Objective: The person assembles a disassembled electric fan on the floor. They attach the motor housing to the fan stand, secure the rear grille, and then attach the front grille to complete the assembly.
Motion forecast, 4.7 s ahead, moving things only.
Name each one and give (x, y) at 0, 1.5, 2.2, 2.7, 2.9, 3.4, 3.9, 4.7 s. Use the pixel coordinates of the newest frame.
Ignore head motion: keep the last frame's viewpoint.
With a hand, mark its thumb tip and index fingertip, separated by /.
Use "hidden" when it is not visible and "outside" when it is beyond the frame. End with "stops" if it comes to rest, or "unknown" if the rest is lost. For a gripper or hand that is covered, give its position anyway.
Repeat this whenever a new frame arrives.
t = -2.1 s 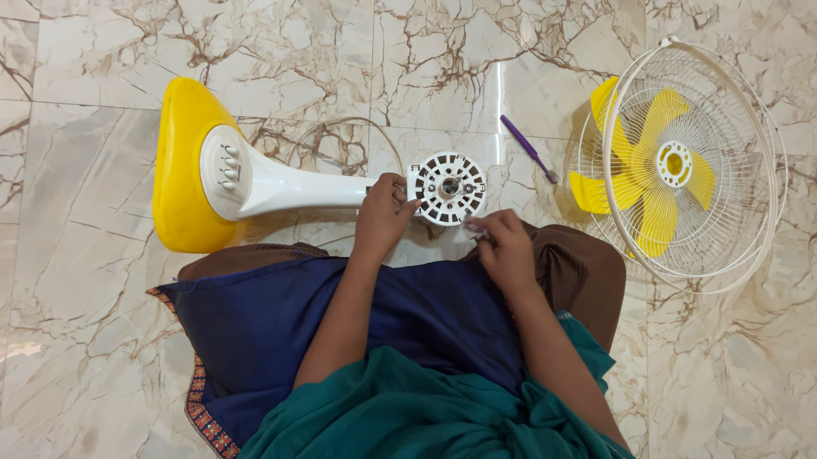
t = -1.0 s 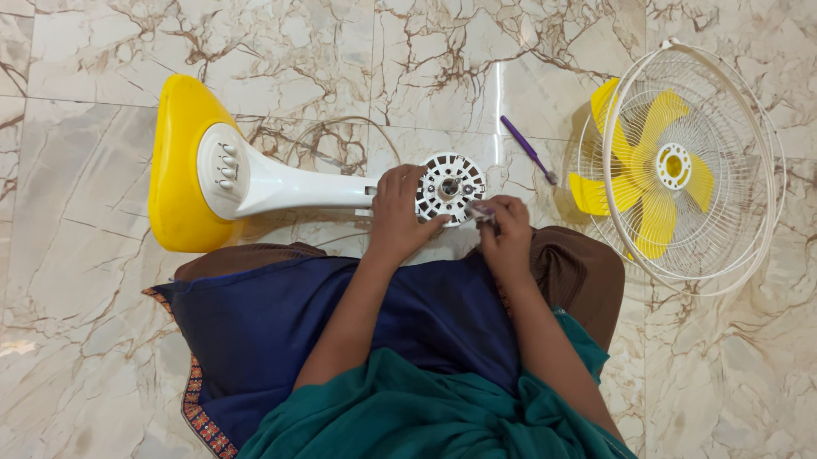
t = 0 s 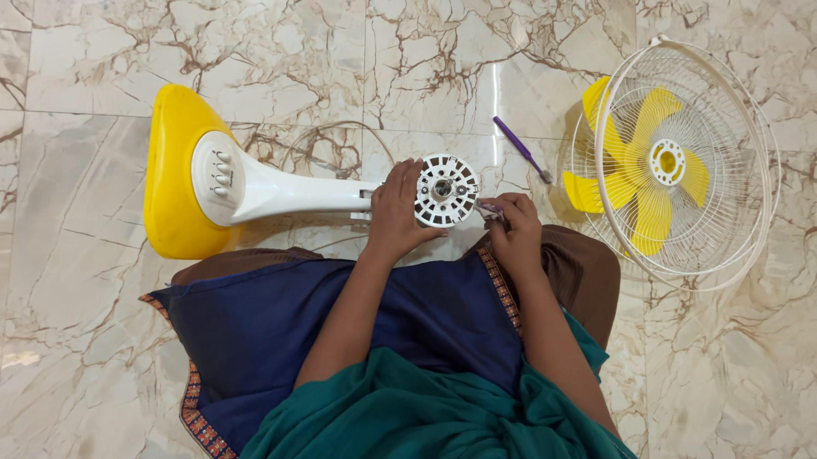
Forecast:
yellow and white fan stand with motor: (282, 193) (282, 193) (277, 193) (277, 193) (280, 194) (281, 193) (280, 197) (280, 224)
small crumpled cleaning cloth: (492, 214) (495, 201) (480, 197) (479, 212) (481, 203) (490, 198) (488, 209) (466, 206)
left hand: (445, 237)/(418, 161) (443, 236)/(418, 164) (453, 241)/(419, 165) (436, 232)/(421, 158) (437, 234)/(423, 160) (446, 232)/(399, 155) (441, 236)/(412, 174) (431, 213)/(391, 210)
right hand: (493, 221)/(484, 200) (500, 213)/(491, 190) (478, 202)/(472, 191) (473, 214)/(466, 201) (476, 202)/(473, 189) (482, 191)/(479, 183) (486, 194)/(479, 189) (461, 210)/(464, 195)

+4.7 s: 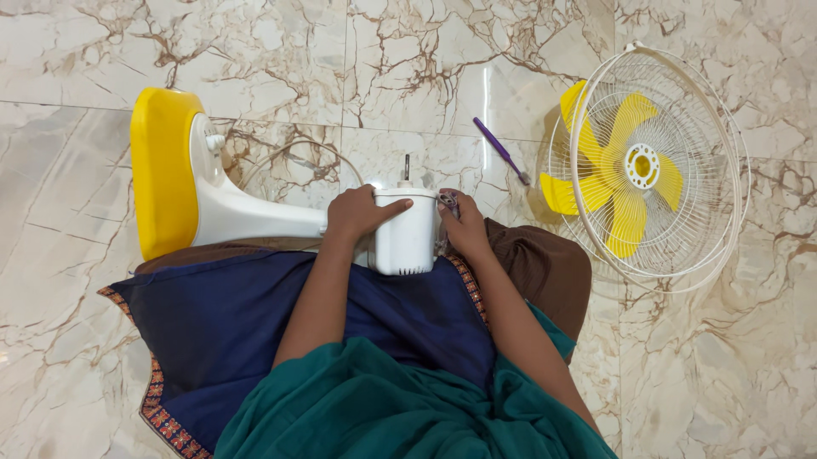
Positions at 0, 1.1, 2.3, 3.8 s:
yellow and white fan stand with motor: (258, 217) (264, 206) (269, 203) (284, 195)
small crumpled cleaning cloth: (447, 203) (450, 195) (410, 189) (392, 185)
left hand: (411, 208)/(371, 205) (421, 241)/(370, 189) (433, 252)/(400, 207) (424, 238)/(392, 194)
right hand: (441, 206)/(445, 191) (443, 197)/(443, 186) (415, 192)/(409, 177) (397, 180)/(389, 172)

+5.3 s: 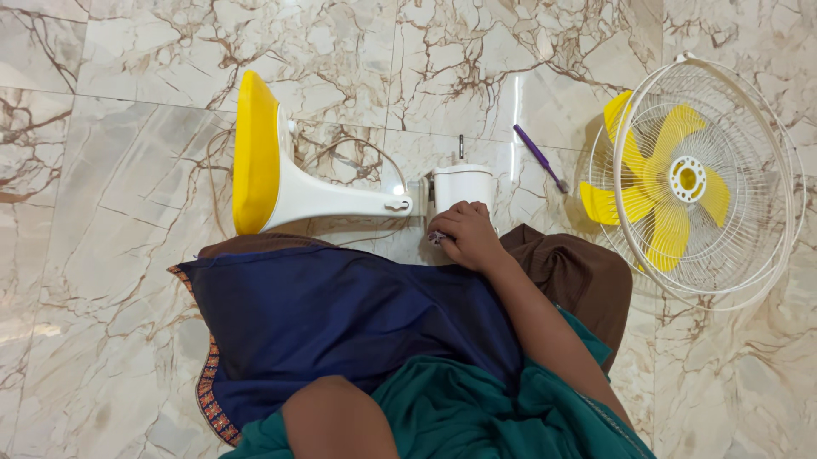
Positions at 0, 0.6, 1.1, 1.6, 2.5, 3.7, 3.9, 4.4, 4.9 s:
small crumpled cleaning cloth: (437, 237) (436, 237) (437, 243) (459, 194) (441, 181) (444, 238) (443, 239) (441, 230) (439, 207)
left hand: (493, 379)/(514, 332) (495, 412)/(510, 367) (488, 437)/(513, 411) (448, 253)/(428, 204) (442, 254)/(430, 203) (440, 239)/(430, 203) (437, 239)/(430, 203) (438, 239)/(430, 202) (442, 249)/(430, 201)
right hand: (444, 241)/(432, 232) (439, 242)/(431, 234) (439, 246)/(433, 242) (465, 199)/(459, 181) (447, 199)/(441, 182) (461, 254)/(445, 236) (459, 257)/(445, 239) (454, 243)/(443, 229) (450, 218)/(440, 206)

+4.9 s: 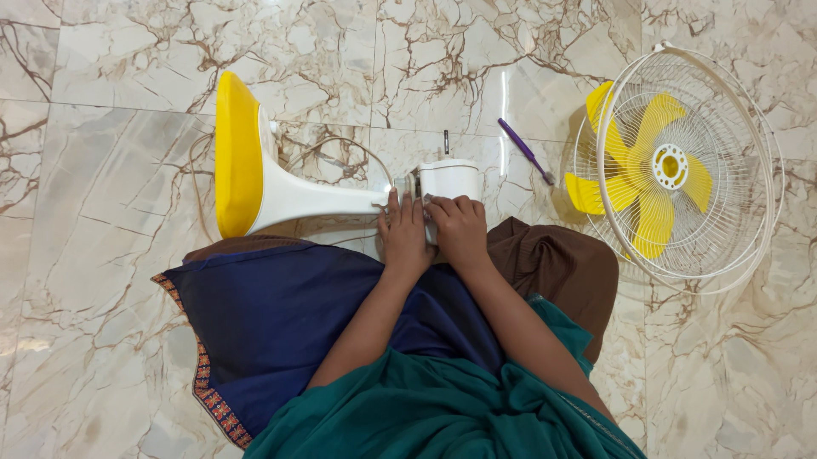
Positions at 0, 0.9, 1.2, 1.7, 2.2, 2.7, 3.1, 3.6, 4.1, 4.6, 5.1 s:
small crumpled cleaning cloth: (428, 205) (426, 177) (428, 188) (432, 204) (434, 234) (431, 209) (432, 188) (444, 180) (467, 177) (473, 180) (492, 173)
left hand: (432, 247)/(419, 199) (433, 248)/(417, 198) (429, 243)/(418, 197) (424, 240)/(417, 197) (420, 232)/(419, 201) (426, 243)/(418, 194) (434, 248)/(420, 193) stops
right hand: (438, 216)/(429, 205) (434, 188)/(427, 176) (431, 201)/(427, 186) (436, 221)/(428, 205) (445, 250)/(434, 238) (436, 222)/(428, 208) (435, 200)/(430, 187) (453, 189)/(446, 170) (474, 189)/(468, 168) (479, 190)/(474, 169) (491, 174)/(494, 166)

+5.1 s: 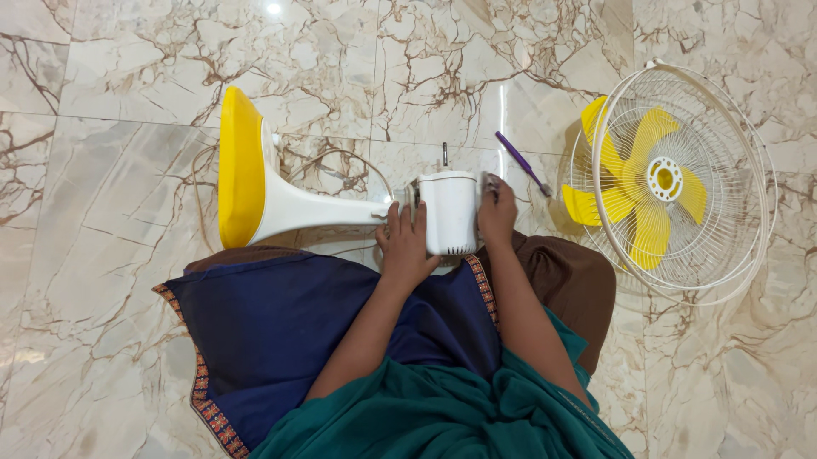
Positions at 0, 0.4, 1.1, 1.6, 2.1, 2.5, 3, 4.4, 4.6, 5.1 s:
small crumpled cleaning cloth: (489, 185) (466, 189) (443, 186) (475, 190) (481, 190) (473, 194) (444, 196) (464, 197) (457, 196) (434, 231)
left hand: (437, 259)/(421, 203) (437, 259)/(421, 204) (436, 259)/(421, 203) (438, 259)/(421, 203) (437, 257)/(419, 203) (436, 259)/(420, 203) (436, 258)/(420, 203) (426, 248)/(412, 199) stops
right hand: (487, 185)/(490, 178) (463, 199)/(472, 173) (444, 208)/(443, 177) (476, 195)/(477, 175) (478, 193)/(480, 187) (466, 199)/(475, 182) (443, 219)/(439, 195) (469, 210)/(466, 185) (463, 214)/(454, 192) (439, 251)/(428, 235)

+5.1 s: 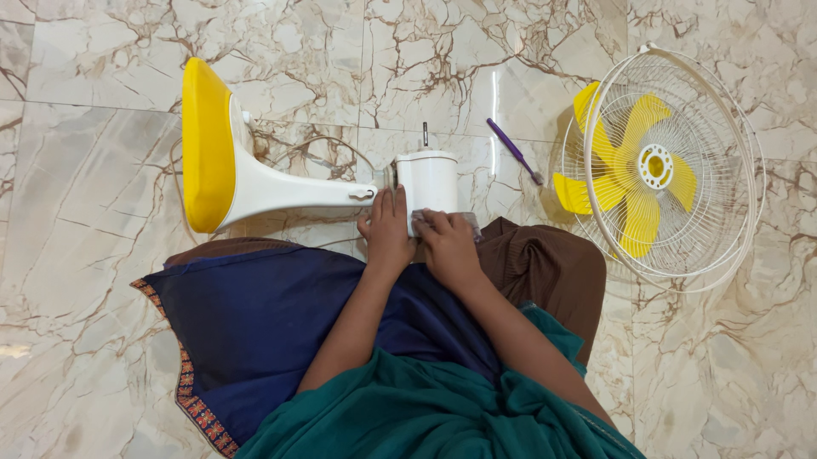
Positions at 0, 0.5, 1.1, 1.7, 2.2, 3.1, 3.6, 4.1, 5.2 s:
yellow and white fan stand with motor: (285, 191) (284, 192) (283, 191) (284, 192) (283, 193) (281, 193) (280, 191) (283, 191) (274, 176)
small crumpled cleaning cloth: (423, 219) (433, 193) (458, 176) (460, 206) (462, 204) (434, 198) (460, 175) (460, 197) (462, 200)
left hand: (412, 238)/(399, 188) (414, 237)/(399, 187) (433, 241)/(396, 187) (434, 239)/(397, 187) (433, 240)/(396, 187) (430, 241)/(396, 189) (430, 239)/(394, 189) (438, 239)/(391, 205) (431, 230)/(387, 206)
right hand: (429, 240)/(416, 223) (438, 206)/(428, 186) (461, 183)/(457, 162) (459, 207)/(452, 197) (465, 211)/(461, 192) (439, 205)/(435, 192) (465, 176)/(462, 163) (463, 197)/(465, 192) (461, 192)/(464, 202)

